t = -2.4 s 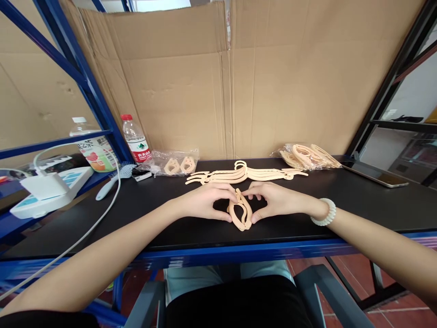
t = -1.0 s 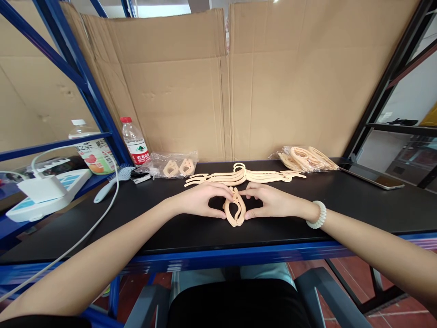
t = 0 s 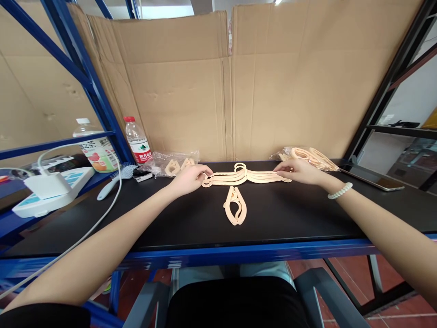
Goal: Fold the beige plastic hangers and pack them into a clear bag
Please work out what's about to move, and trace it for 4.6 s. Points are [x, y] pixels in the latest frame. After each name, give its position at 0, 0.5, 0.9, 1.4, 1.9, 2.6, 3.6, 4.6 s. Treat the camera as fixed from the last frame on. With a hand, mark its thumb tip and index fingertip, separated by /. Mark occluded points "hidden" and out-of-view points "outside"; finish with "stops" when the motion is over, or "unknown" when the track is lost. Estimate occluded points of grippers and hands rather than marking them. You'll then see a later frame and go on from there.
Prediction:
left hand: [202, 176]/[211, 176] [210, 181]/[214, 180] [202, 175]/[208, 176] [212, 185]/[219, 181] [213, 185]/[219, 180] [208, 179]/[213, 180] [212, 173]/[213, 176] [211, 173]/[216, 172]
right hand: [277, 173]/[275, 174] [281, 179]/[278, 179] [282, 179]/[280, 179] [286, 177]/[283, 177] [282, 181]/[277, 179] [279, 177]/[282, 178] [279, 166]/[276, 169] [280, 164]/[278, 161]

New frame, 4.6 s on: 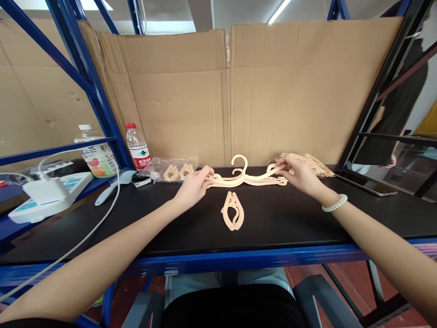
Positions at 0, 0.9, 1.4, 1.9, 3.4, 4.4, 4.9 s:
beige folding plastic hanger: [243, 178] [244, 168] [245, 183] [246, 183] [257, 204] [255, 210] [252, 206]
left hand: [210, 178]/[214, 178] [214, 167]/[213, 165] [236, 169]/[235, 167] [240, 171]/[237, 167] [234, 204]/[239, 181] [231, 231]/[237, 203] [230, 225]/[236, 202]
right hand: [277, 170]/[275, 168] [275, 154]/[272, 150] [244, 172]/[242, 177] [244, 176]/[244, 180] [247, 188]/[248, 185] [270, 227]/[253, 210] [261, 225]/[246, 204]

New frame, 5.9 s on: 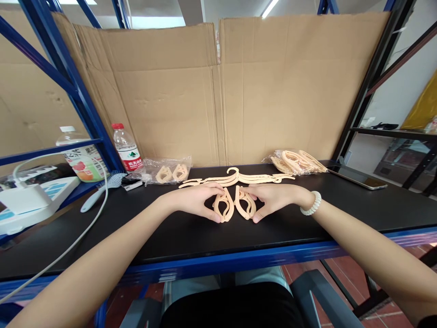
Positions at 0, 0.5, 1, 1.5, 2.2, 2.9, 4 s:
left hand: [221, 219]/[228, 198] [193, 187]/[196, 183] [196, 188]/[197, 186] [198, 190]/[199, 186] [202, 191]/[200, 192] [209, 188]/[208, 190] [204, 177]/[206, 177]
right hand: [255, 222]/[237, 199] [278, 173]/[274, 169] [275, 176]/[271, 175] [276, 177]/[271, 178] [271, 184]/[267, 182] [262, 183]/[262, 185] [266, 170]/[265, 166]

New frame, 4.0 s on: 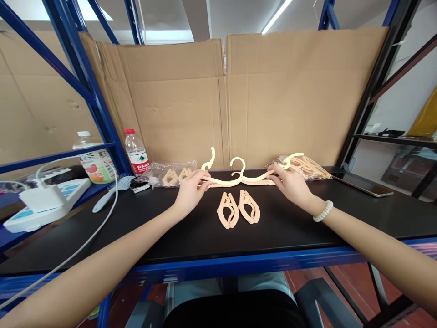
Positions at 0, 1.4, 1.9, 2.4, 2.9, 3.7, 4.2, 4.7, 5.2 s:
beige folding plastic hanger: [242, 179] [248, 179] [247, 177] [243, 178] [237, 190] [238, 185] [240, 188] [240, 198] [231, 196]
left hand: [210, 181]/[211, 180] [222, 186]/[216, 187] [220, 186]/[213, 187] [212, 171]/[209, 176] [231, 169]/[228, 176] [233, 170]/[233, 172] [238, 176]/[236, 175] [238, 175]/[239, 176] [232, 171]/[227, 178]
right hand: [270, 174]/[269, 171] [277, 164]/[292, 161] [280, 163]/[289, 157] [275, 162]/[279, 158] [240, 174]/[241, 183] [240, 181]/[241, 187] [238, 183]/[239, 189] [235, 193]/[230, 196] [246, 176]/[241, 195]

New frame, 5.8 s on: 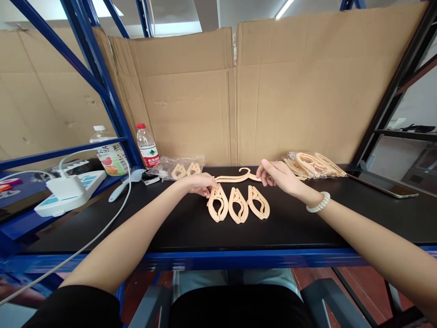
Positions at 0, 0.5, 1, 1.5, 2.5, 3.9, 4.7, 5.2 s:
beige folding plastic hanger: [248, 177] [248, 177] [248, 177] [248, 176] [249, 178] [251, 164] [249, 164] [247, 166]
left hand: [224, 191]/[219, 190] [225, 194]/[222, 190] [222, 190]/[219, 185] [218, 180]/[219, 179] [220, 181]/[219, 182] [223, 164]/[219, 164] [224, 170]/[217, 159] [219, 168]/[219, 168]
right hand: [262, 160]/[259, 180] [280, 143]/[275, 164] [284, 140]/[283, 158] [287, 170]/[290, 174] [281, 182]/[281, 182] [289, 151]/[287, 155] [282, 155]/[284, 153] [278, 156]/[278, 155]

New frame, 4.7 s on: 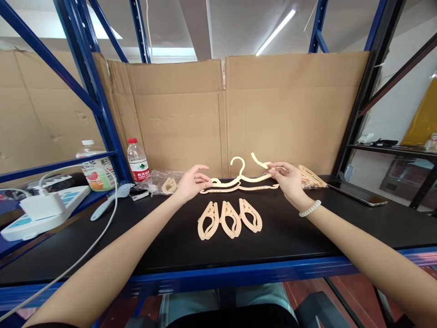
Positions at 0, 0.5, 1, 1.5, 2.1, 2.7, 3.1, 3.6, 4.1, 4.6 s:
beige folding plastic hanger: [240, 178] [237, 179] [240, 189] [239, 191] [241, 198] [250, 210] [269, 205] [270, 212] stops
left hand: [215, 185]/[209, 173] [211, 182]/[211, 182] [219, 176]/[215, 177] [230, 182]/[227, 179] [234, 186]/[234, 177] [243, 194]/[243, 187] [219, 183]/[217, 179] [210, 186]/[208, 182] [213, 196]/[218, 191] [216, 193]/[217, 195]
right hand: [269, 169]/[270, 167] [265, 170]/[265, 169] [265, 165]/[266, 164] [244, 186]/[240, 190] [240, 192]/[239, 199] [239, 197]/[248, 205] [257, 196]/[272, 197] [273, 188]/[276, 190] [267, 187]/[262, 184] [276, 178]/[272, 181]

